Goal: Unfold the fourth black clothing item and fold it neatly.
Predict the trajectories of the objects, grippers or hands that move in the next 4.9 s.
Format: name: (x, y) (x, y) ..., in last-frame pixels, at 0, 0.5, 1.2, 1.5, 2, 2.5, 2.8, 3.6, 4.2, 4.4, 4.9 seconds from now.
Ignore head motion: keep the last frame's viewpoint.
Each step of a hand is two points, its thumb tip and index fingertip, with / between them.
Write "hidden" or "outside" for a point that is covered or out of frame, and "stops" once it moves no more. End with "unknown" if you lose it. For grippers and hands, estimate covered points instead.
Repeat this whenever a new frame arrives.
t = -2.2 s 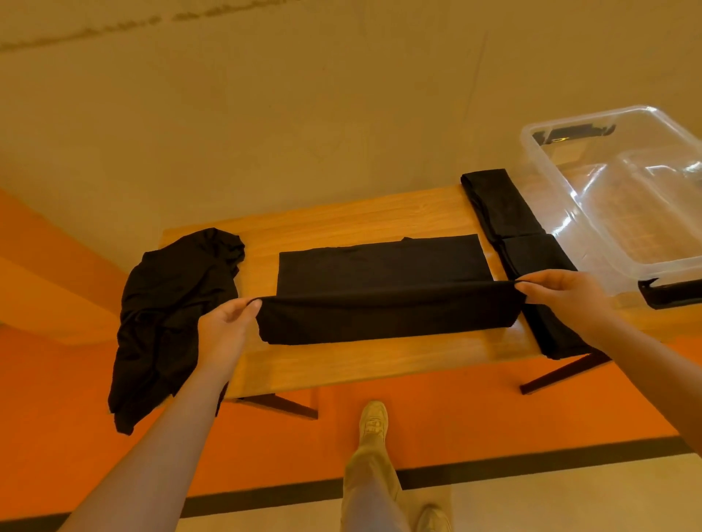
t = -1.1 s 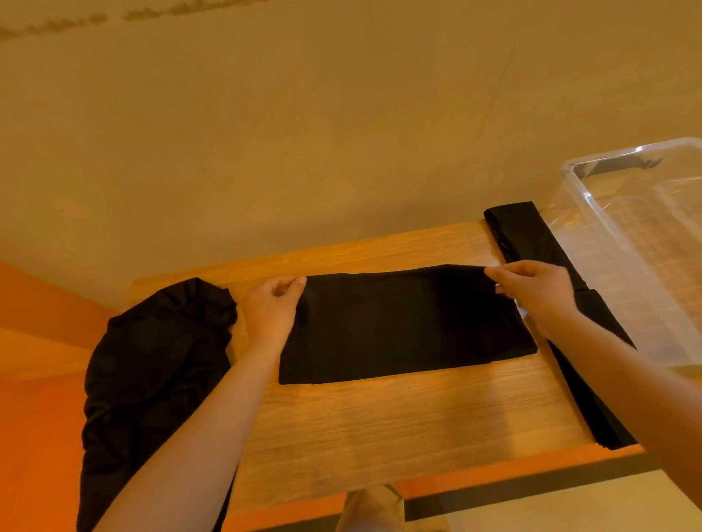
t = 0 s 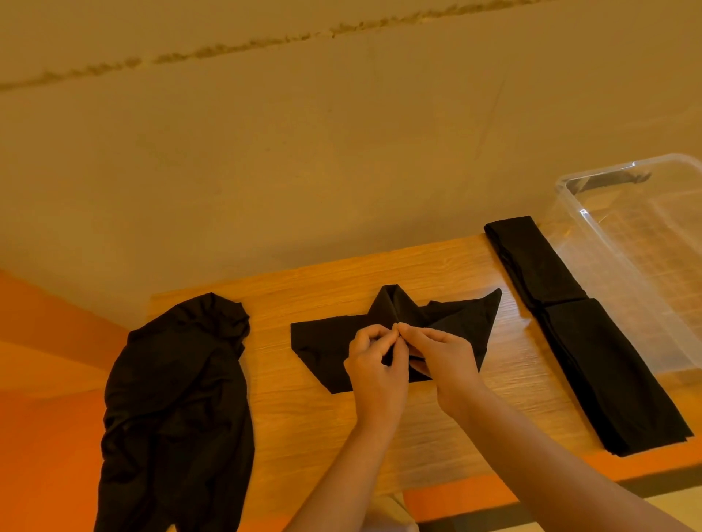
black garment (fourth clothing item): (397, 320) (402, 325) (403, 332) (405, 333) (400, 337) (413, 248) (428, 209) (384, 188) (389, 324) (396, 356) (403, 386)
left hand: (403, 331)/(405, 325) (387, 314)/(399, 317) (407, 296)/(393, 291) (406, 303)/(393, 293) (388, 280)/(386, 282) (354, 182)/(367, 187) (335, 117)/(341, 122) (300, 110)/(294, 112) (334, 385)/(344, 375) (347, 451)/(354, 436) (359, 509)/(363, 494)
right hand: (401, 328)/(396, 328) (408, 334)/(407, 331) (397, 339)/(394, 335) (398, 340)/(394, 334) (408, 341)/(405, 334) (509, 251)/(506, 242) (553, 153)/(550, 145) (493, 94)/(488, 92) (472, 357)/(463, 343) (477, 421)/(469, 405) (496, 477)/(490, 457)

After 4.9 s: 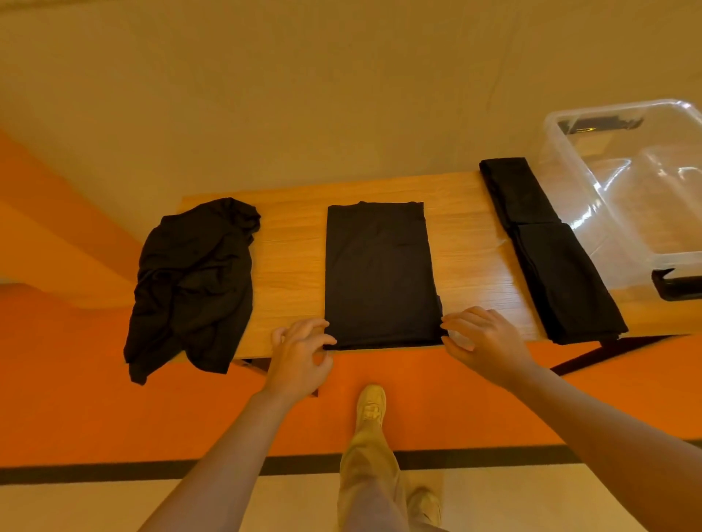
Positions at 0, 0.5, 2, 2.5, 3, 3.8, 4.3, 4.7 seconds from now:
left hand: (329, 354)/(334, 344) (366, 284)/(353, 257) (375, 257)/(375, 232) (362, 352)/(358, 314) (347, 368)/(358, 357) (336, 282)/(338, 275) (338, 269)/(337, 264) (385, 295)/(377, 271)
right hand: (445, 341)/(443, 326) (384, 290)/(393, 261) (393, 262)/(383, 248) (410, 344)/(406, 312) (448, 358)/(434, 346) (441, 278)/(441, 270) (432, 264)/(437, 258) (391, 294)/(396, 269)

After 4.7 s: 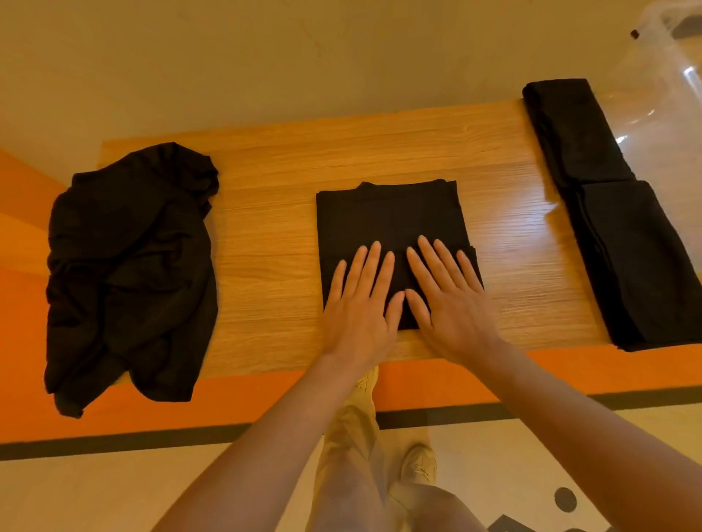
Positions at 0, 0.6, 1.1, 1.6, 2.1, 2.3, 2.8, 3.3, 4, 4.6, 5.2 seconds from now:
black garment (fourth clothing item): (395, 250) (395, 250) (400, 258) (402, 255) (408, 287) (406, 293) (407, 298) (397, 299) (422, 309) (479, 231) (587, 119)
left hand: (400, 289)/(386, 253) (383, 261)/(359, 227) (346, 195)/(339, 192) (343, 200)/(341, 186) (348, 305)/(359, 292) (347, 320)/(354, 311) (357, 271)/(356, 257) (389, 312)/(362, 259) (363, 276)/(364, 267) (440, 168)/(440, 148) (594, 39)/(603, 16)
right hand: (407, 288)/(412, 249) (421, 265)/(434, 227) (439, 186)/(438, 172) (447, 187)/(445, 177) (476, 293)/(466, 278) (478, 305)/(469, 297) (455, 276)/(445, 256) (420, 304)/(435, 256) (467, 285)/(478, 276) (541, 251)/(557, 236) (638, 147)/(649, 149)

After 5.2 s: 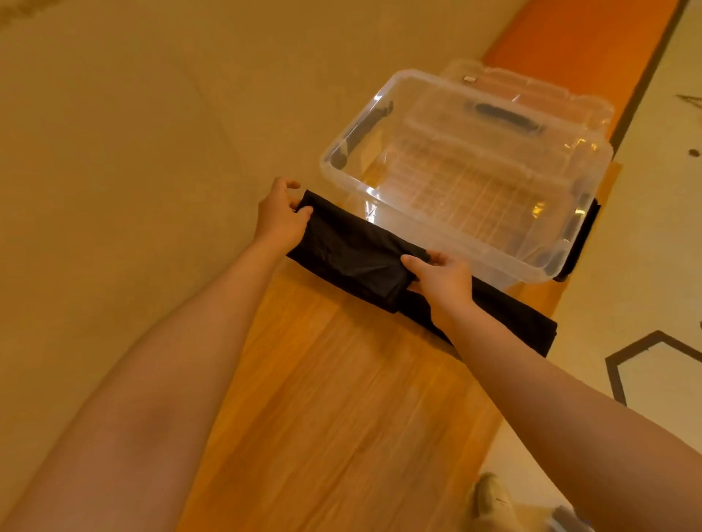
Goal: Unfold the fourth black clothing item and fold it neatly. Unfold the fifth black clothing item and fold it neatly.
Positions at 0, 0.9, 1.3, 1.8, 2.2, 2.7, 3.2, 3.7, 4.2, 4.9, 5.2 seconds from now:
black garment (fourth clothing item): (355, 250) (341, 241) stops
left hand: (308, 202)/(298, 181) (370, 258)/(362, 219) (350, 268)/(344, 229) (318, 354)/(301, 316) (316, 482)/(277, 443) outside outside outside outside outside outside
right hand: (404, 257)/(411, 253) (367, 270)/(378, 239) (375, 286)/(383, 258) (373, 341)/(360, 316) (373, 418)/(342, 388) (354, 531)/(322, 500) outside outside outside outside outside

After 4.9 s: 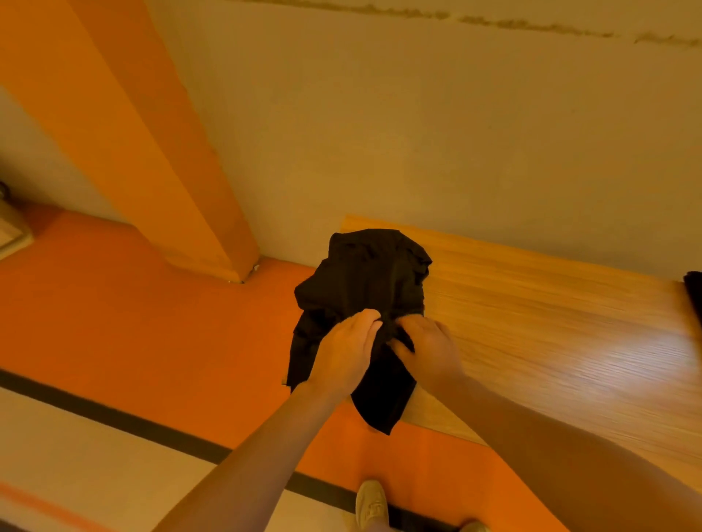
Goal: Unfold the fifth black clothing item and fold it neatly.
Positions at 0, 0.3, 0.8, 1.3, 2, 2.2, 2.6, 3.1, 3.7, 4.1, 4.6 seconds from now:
black garment (fifth clothing item): (362, 302) (367, 309) (384, 315) (376, 323) (366, 328) (364, 336) (358, 340) (367, 334) (342, 336) (367, 333) (363, 329)
left hand: (382, 323)/(378, 318) (360, 342)/(359, 313) (336, 294)/(344, 299) (380, 325)/(379, 314) (365, 349)/(363, 337) (349, 366)/(348, 353) (333, 335)/(340, 318) (359, 342)/(360, 337) (262, 313)/(260, 305) (375, 344)/(370, 340) (309, 308)/(319, 309)
right hand: (390, 338)/(392, 319) (421, 308)/(409, 305) (434, 298)/(431, 271) (392, 325)/(387, 326) (372, 342)/(363, 335) (395, 331)/(383, 325) (373, 343)/(368, 332) (375, 345)/(364, 332) (405, 323)/(399, 307) (381, 321)/(367, 315) (416, 335)/(412, 333)

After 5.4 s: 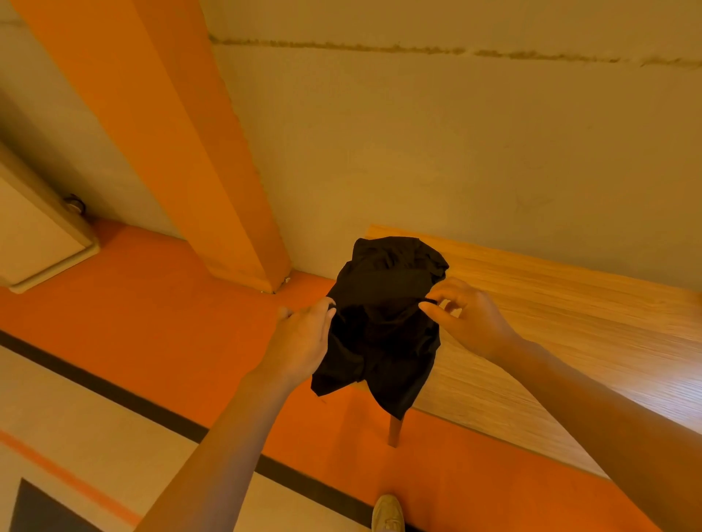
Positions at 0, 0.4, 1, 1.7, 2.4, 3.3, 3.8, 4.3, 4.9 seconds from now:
black garment (fifth clothing item): (382, 309) (382, 319) (384, 319) (390, 322) (396, 323) (413, 307) (493, 216) (639, 170) outside
left hand: (332, 307)/(337, 306) (372, 323)/(379, 300) (384, 329)/(391, 327) (365, 319)/(377, 309) (365, 312)/(368, 311) (399, 260)/(400, 258) (552, 92)/(550, 90) outside outside
right hand: (424, 306)/(420, 306) (398, 317)/(397, 307) (408, 329)/(403, 326) (421, 311)/(407, 292) (443, 308)/(436, 297) (479, 261)/(460, 257) (623, 127)/(599, 119) outside outside

